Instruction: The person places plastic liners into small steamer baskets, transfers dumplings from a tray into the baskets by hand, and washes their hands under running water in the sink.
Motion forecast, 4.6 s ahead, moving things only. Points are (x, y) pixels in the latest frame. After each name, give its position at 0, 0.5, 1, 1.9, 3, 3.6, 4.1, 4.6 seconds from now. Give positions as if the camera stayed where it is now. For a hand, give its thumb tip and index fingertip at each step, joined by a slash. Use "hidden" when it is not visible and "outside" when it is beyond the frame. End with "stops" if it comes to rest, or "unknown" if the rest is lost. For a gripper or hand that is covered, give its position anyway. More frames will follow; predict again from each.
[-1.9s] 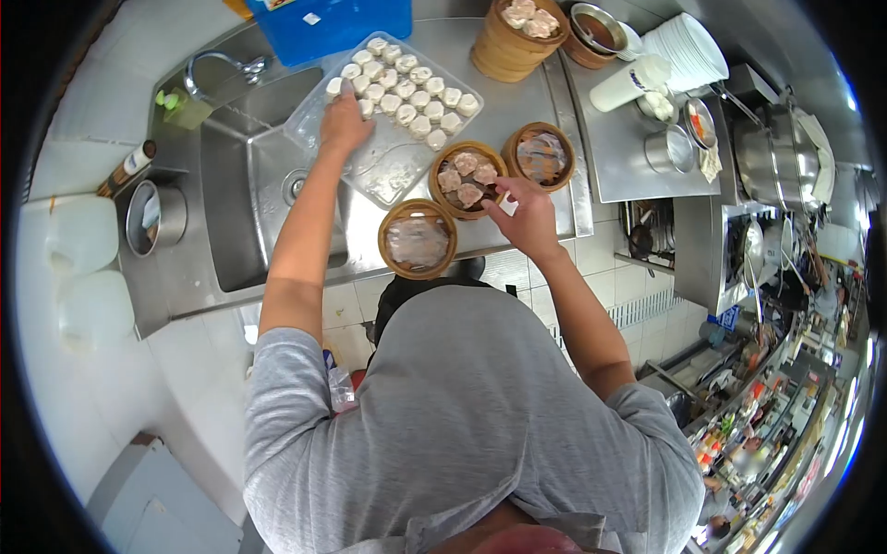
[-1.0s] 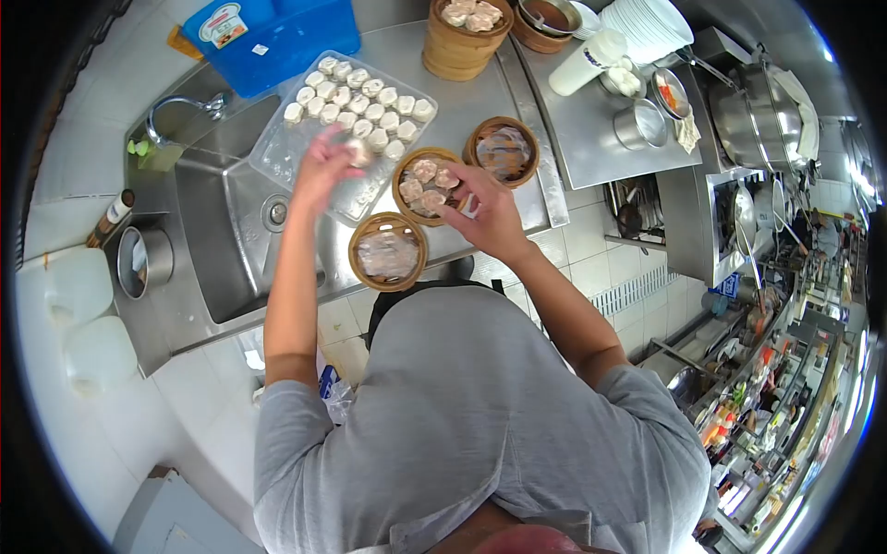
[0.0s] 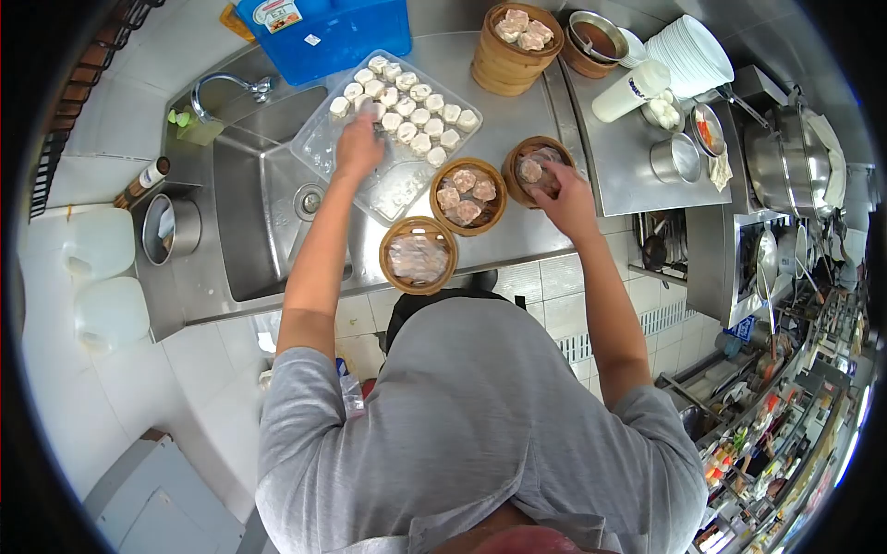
dumpling: hidden hidden (386, 119) (548, 156) stops
dumpling: (340, 105) (340, 105) (340, 105) (340, 105) (336, 100) (510, 198) (552, 172) (557, 174)
left hand: (379, 137)/(368, 99) (391, 135)/(397, 95) (387, 131)/(384, 115) (387, 144)/(364, 113) (344, 111)/(332, 91) (503, 202)/(493, 162) (354, 123)/(325, 95) (377, 118)/(346, 101)
right hand: (536, 191)/(547, 164) (559, 233)/(574, 211) (547, 231)/(561, 207) (558, 164)/(552, 150) (556, 228)/(568, 203) (509, 215)/(519, 182) (552, 180)/(560, 164) (562, 216)/(579, 195)

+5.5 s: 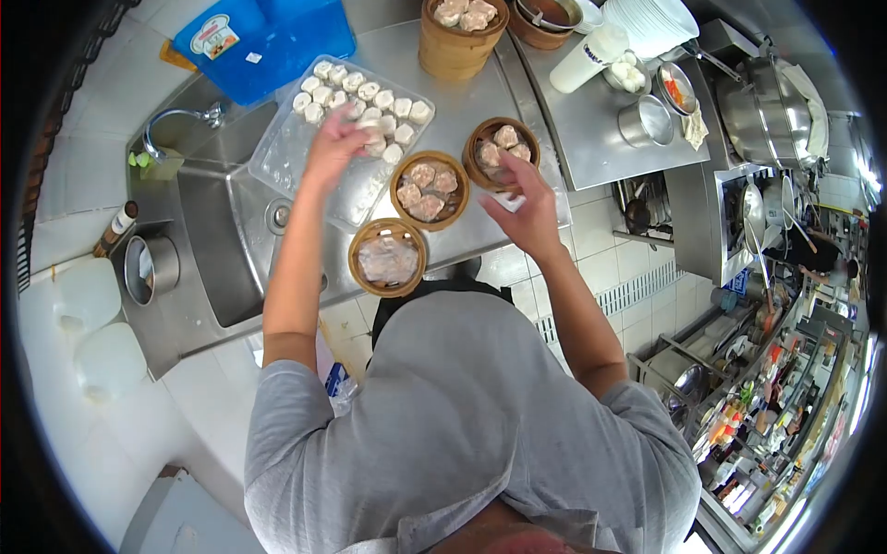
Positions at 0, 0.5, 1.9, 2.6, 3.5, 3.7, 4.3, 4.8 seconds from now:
dumpling: (370, 140) (513, 177) (501, 171) stops
dumpling: (359, 134) (359, 134) (357, 138) (367, 209) (366, 250) stops
dumpling: (375, 143) (375, 143) (375, 143) (375, 143) (375, 145) (377, 147) (363, 162) (389, 252)
left hand: (372, 133)/(358, 105) (441, 179)/(420, 137) (356, 150)/(354, 118) (362, 214)/(363, 175) (364, 163)/(362, 127) (370, 152)/(376, 132) (360, 166)/(355, 150) (352, 283)/(313, 255)
right hand: (483, 197)/(499, 161) (503, 183)/(519, 175) (509, 215)/(526, 198) (376, 227)/(357, 192) (406, 245)/(398, 214) (447, 232)/(447, 200) (406, 217)/(404, 180) (396, 262)/(390, 244)

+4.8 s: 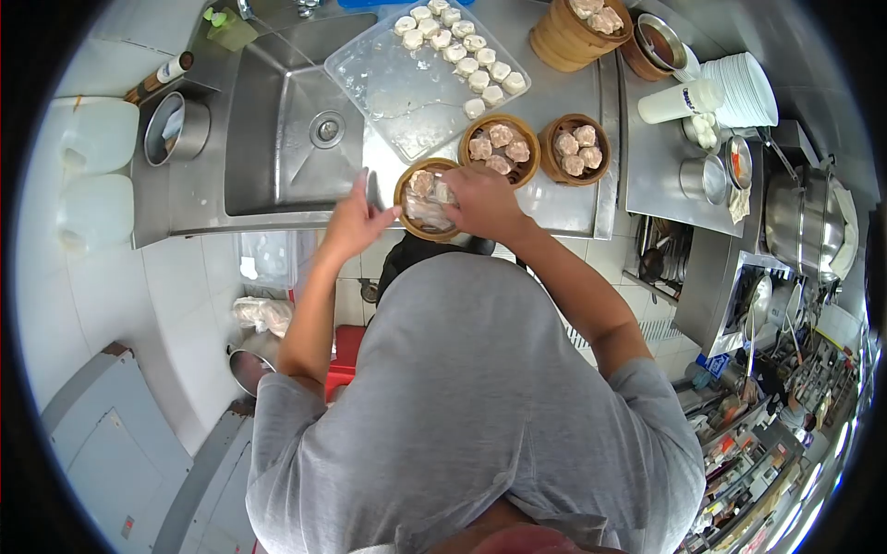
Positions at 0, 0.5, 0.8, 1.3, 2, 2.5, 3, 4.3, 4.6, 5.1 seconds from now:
light bamboo steamer basket: (430, 199) (442, 183) (443, 183) (443, 183) (443, 183) (443, 183) (443, 183) (443, 183) (446, 183) (439, 186)
dumpling: (423, 183) (434, 166) (433, 166) (433, 166) (433, 166) (433, 166) (433, 166) (433, 166) (434, 167) (424, 169)
dumpling: (445, 193) (456, 175) (456, 176) (456, 176) (456, 176) (456, 176) (456, 176) (456, 176) (459, 177) (453, 181)
dumpling: (474, 107) (474, 107) (474, 107) (469, 100) (433, 159) (425, 187) (427, 189) (427, 189) (428, 190) (417, 197)
dumpling: (492, 94) (492, 94) (492, 94) (492, 94) (492, 94) (492, 94) (479, 88) (452, 196) (446, 200) (438, 207)
left hand: (395, 210)/(363, 168) (404, 198)/(385, 156) (437, 108)/(445, 70) (458, 106)/(466, 101) (429, 166)/(432, 122) (393, 186)/(382, 147) (380, 171)/(366, 137) (401, 189)/(389, 159) (408, 173)/(394, 164) (408, 178)/(401, 182)
right hand: (449, 205)/(452, 185) (465, 191)/(458, 167) (466, 193)/(470, 160) (522, 209)/(536, 184) (442, 179)/(437, 150) (429, 201)/(422, 187) (482, 99)/(491, 92) (463, 205)/(467, 188) (467, 211)/(473, 198) (600, 173)/(596, 183)

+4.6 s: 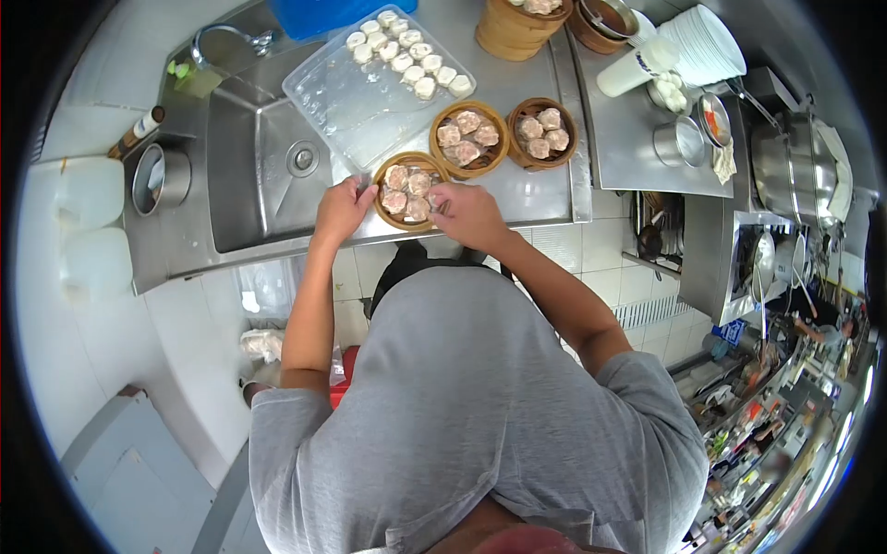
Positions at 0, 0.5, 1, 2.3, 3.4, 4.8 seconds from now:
light bamboo steamer basket: (410, 191) (403, 196) (470, 129) (523, 112) stops
dark bamboo steamer basket: (541, 133) (541, 134) (564, 160) (545, 97) stops
dumpling: (531, 127) (531, 127) (554, 158) (535, 98) hidden hidden
dumpling: (549, 118) (549, 118) (574, 144) (545, 76) hidden hidden
dumpling: (557, 138) (557, 138) (582, 166) (568, 95) hidden hidden
dumpling: (539, 148) (539, 148) (562, 180) (558, 116) hidden hidden
dumpling: (396, 177) (387, 181) (456, 111) hidden hidden hidden
dumpling: (420, 183) (414, 188) (484, 123) hidden hidden hidden
dumpling: (394, 201) (383, 209) (451, 136) hidden hidden hidden
dumpling: (416, 208) (410, 216) (476, 150) hidden hidden hidden
chrome faucet handle: (263, 40) (263, 40) (263, 40) (263, 40) (262, 47) (246, 44)
left hand: (372, 188)/(360, 181) (371, 192)/(365, 198) (438, 123)/(431, 129) (504, 133)/(482, 114) (226, 82)/(242, 82) (235, 85)/(242, 80)
right hand: (431, 215)/(436, 201) (565, 155)/(564, 165) (591, 179)/(592, 189) (564, 166)/(571, 171) (260, 37)/(265, 47) (258, 53)/(268, 36)

